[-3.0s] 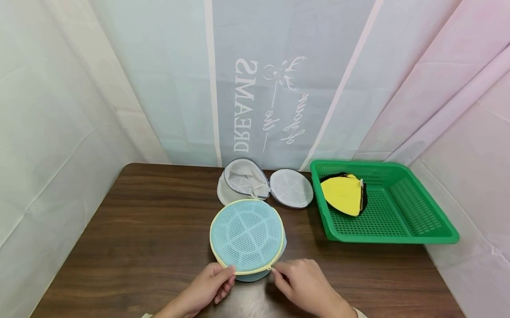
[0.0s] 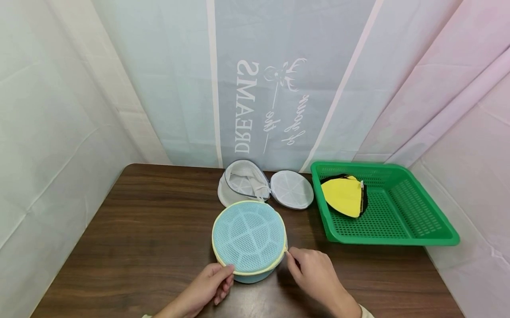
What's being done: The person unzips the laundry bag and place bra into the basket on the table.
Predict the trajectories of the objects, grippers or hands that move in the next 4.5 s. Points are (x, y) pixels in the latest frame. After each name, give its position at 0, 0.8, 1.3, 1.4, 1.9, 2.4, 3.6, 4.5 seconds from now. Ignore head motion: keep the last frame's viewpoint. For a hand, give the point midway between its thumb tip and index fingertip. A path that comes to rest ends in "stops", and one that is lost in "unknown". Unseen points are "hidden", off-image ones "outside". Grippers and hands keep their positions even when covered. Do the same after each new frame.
right hand: (298, 264) (292, 274) (283, 282) (281, 284) (270, 293) (262, 295) (266, 293) (274, 289)

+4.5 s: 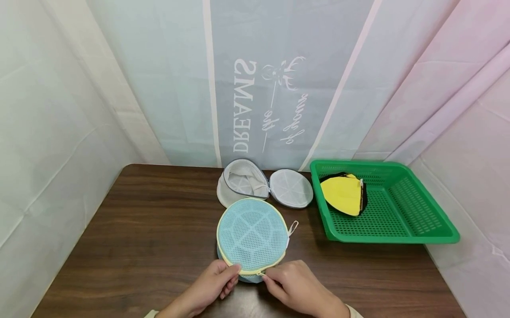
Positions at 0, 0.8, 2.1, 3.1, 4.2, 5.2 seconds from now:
left hand: (238, 281) (236, 280) (235, 281) (240, 281) (222, 263) (219, 248)
right hand: (273, 288) (289, 280) (299, 269) (300, 263) (298, 258) (248, 257)

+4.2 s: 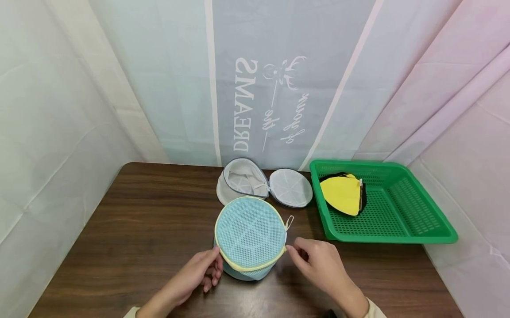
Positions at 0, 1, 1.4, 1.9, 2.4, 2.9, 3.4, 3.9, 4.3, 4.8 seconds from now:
left hand: (223, 261) (220, 246) (219, 249) (221, 251) (222, 254) stops
right hand: (298, 257) (248, 256) (237, 263) (239, 263) (241, 264) stops

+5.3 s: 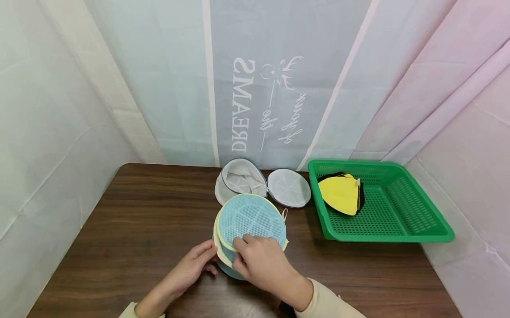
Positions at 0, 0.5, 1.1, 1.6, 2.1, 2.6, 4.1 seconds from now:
light blue mesh laundry bag with yellow zipper: (248, 233) (244, 236) (242, 241) (239, 243) (235, 243) (230, 244) (229, 245)
left hand: (225, 253) (222, 252) (218, 252) (212, 252) (204, 254) (199, 252) (203, 256)
right hand: (243, 258) (250, 249) (267, 238) (286, 232) (299, 228) (312, 227) (322, 261)

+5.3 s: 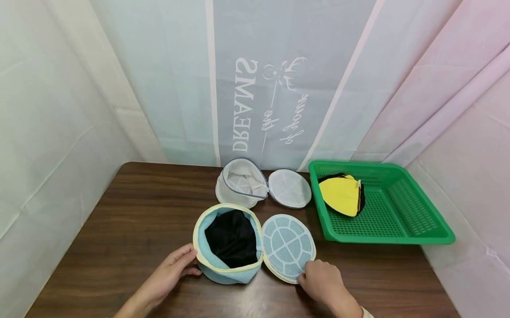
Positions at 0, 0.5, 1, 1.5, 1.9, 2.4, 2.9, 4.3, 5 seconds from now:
right hand: (313, 284) (316, 281) (312, 266) (308, 254) (303, 244) (287, 238) (263, 241) (243, 251) (245, 247)

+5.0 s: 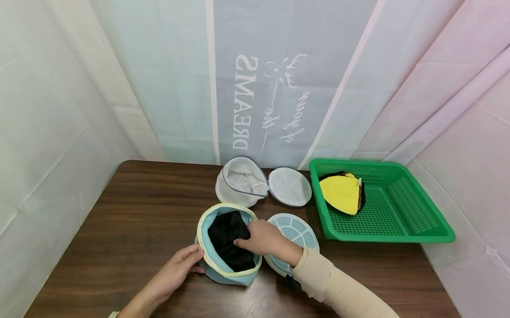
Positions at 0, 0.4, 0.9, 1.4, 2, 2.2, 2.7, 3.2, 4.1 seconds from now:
black bra: (230, 238) (229, 237) (235, 236) (243, 234) (259, 230) (265, 226) (290, 214) (318, 203) (353, 192)
right hand: (245, 246) (244, 244) (253, 239) (264, 238) (278, 233) (281, 230) (311, 218) (338, 207) (368, 190)

